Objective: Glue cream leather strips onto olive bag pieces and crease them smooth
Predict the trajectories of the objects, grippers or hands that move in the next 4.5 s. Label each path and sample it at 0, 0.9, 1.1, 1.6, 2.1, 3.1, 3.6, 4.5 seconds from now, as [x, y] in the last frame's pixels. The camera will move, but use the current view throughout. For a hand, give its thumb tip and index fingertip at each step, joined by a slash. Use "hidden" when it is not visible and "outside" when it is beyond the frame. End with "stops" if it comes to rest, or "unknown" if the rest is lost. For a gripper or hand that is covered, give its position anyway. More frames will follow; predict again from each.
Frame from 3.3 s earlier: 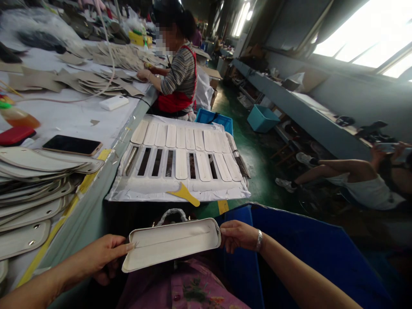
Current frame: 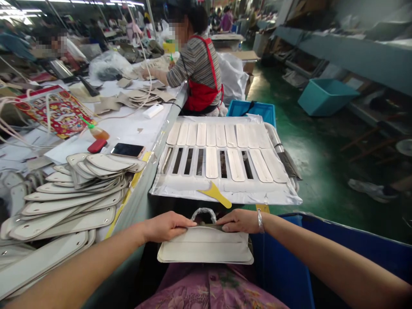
left hand: [185, 232]/[199, 226] [173, 233]/[188, 227] [172, 235]/[187, 227] [164, 234]/[171, 230] [172, 235]/[179, 230] [230, 269]/[232, 269] [231, 258]/[231, 257] [207, 261]/[204, 261]
right hand: [225, 230]/[214, 227] [206, 227]/[199, 226] [192, 227]/[184, 227] [172, 227]/[171, 233] [207, 227]/[197, 220] [252, 269]/[247, 270] [253, 258]/[254, 246] [219, 274]/[219, 254]

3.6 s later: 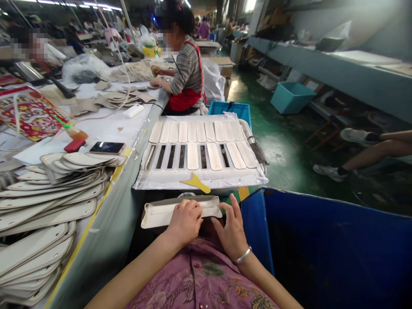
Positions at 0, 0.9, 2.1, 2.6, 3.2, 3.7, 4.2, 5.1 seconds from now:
left hand: [201, 220]/[200, 219] [180, 225]/[178, 225] [147, 227]/[145, 230] [139, 231]/[144, 226] [140, 232]/[146, 223] [147, 236]/[154, 227] [163, 229]/[164, 204] [163, 228]/[166, 203]
right hand: [218, 218]/[219, 208] [192, 235]/[191, 218] [173, 233]/[167, 220] [165, 233]/[157, 224] [159, 239]/[150, 230] [191, 238]/[187, 221] [179, 229]/[176, 202] [212, 226]/[196, 200]

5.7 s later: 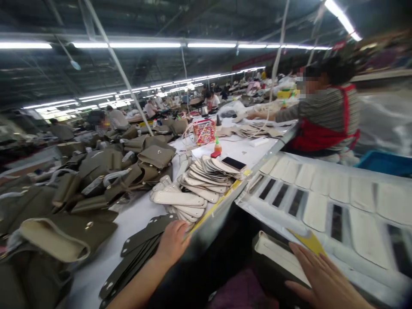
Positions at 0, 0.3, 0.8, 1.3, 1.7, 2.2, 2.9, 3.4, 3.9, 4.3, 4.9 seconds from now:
olive bag with cream base strip: [283, 268] [306, 281] [308, 273] [315, 277] [301, 276] [297, 271] [300, 274] [304, 275] [310, 278] [303, 277] [294, 281]
yellow forked creasing tool: [312, 244] [312, 244] [309, 241] [400, 265] outside outside outside outside outside outside outside
left hand: [187, 238]/[189, 227] [209, 248]/[216, 235] [271, 264]/[275, 239] [308, 264]/[304, 239] [393, 285]/outside [368, 268]/[382, 308] [378, 293]/[365, 307] [383, 307]/outside outside [388, 307]/outside outside
right hand: [281, 274]/[280, 245] [364, 262]/[350, 257] [313, 259]/[315, 251] outside/[405, 282] outside [380, 291]/outside [376, 296]/outside outside outside outside outside/[392, 277]

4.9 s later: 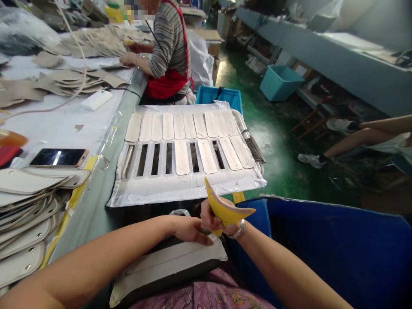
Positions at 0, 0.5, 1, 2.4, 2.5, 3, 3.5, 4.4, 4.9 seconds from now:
olive bag with cream base strip: [169, 267] [175, 266] [170, 266] [169, 259] [167, 258] [167, 262] [165, 266] [162, 266] [164, 260]
yellow forked creasing tool: [223, 211] [257, 209] [248, 271] [235, 254] [234, 255] [232, 263] [223, 270] [249, 226] [248, 229]
left hand: [212, 246]/[214, 241] [228, 274]/[224, 219] [217, 261]/[222, 218] [213, 266]/[224, 222] [212, 266]/[222, 221] [201, 257]/[217, 223] [204, 258]/[216, 226] [207, 251]/[215, 231] [216, 269]/[206, 229]
right hand: [215, 196]/[209, 221] [252, 194]/[244, 208] [248, 274]/[245, 268] [232, 250]/[236, 265] [234, 253]/[233, 267] [227, 260]/[226, 268] [224, 270]/[219, 273] [238, 220]/[230, 217] [234, 228]/[228, 225]

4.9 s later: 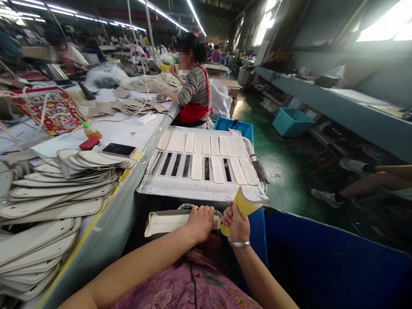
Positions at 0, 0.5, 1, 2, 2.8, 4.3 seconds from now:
yellow forked creasing tool: [242, 206] [226, 205] [185, 208] [156, 209] [171, 214] [135, 251]
left hand: [217, 239]/[213, 211] [217, 229]/[213, 215] [136, 211]/[155, 209] unknown
right hand: [233, 203]/[229, 205] [217, 207]/[216, 207] [182, 204]/[180, 204] [136, 213]/[149, 210] [157, 206]/[167, 208] [137, 243]/[136, 249]

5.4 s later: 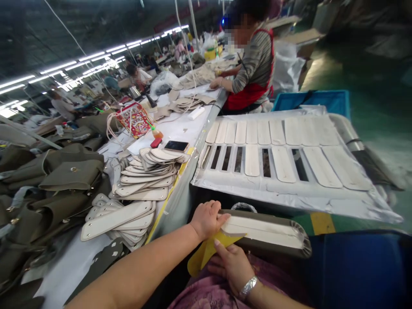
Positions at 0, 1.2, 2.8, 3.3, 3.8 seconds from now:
olive bag with cream base strip: [261, 233] [239, 237] [235, 236] [244, 232] [244, 233]
yellow forked creasing tool: [212, 246] [197, 203] [215, 192] [249, 182] [283, 172]
left hand: [229, 215]/[224, 213] [198, 222]/[204, 211] [198, 219]/[207, 209] [202, 219]/[212, 210] [210, 213]/[217, 209]
right hand: [212, 239]/[212, 246] [190, 206]/[193, 198] [199, 194]/[204, 190] unknown

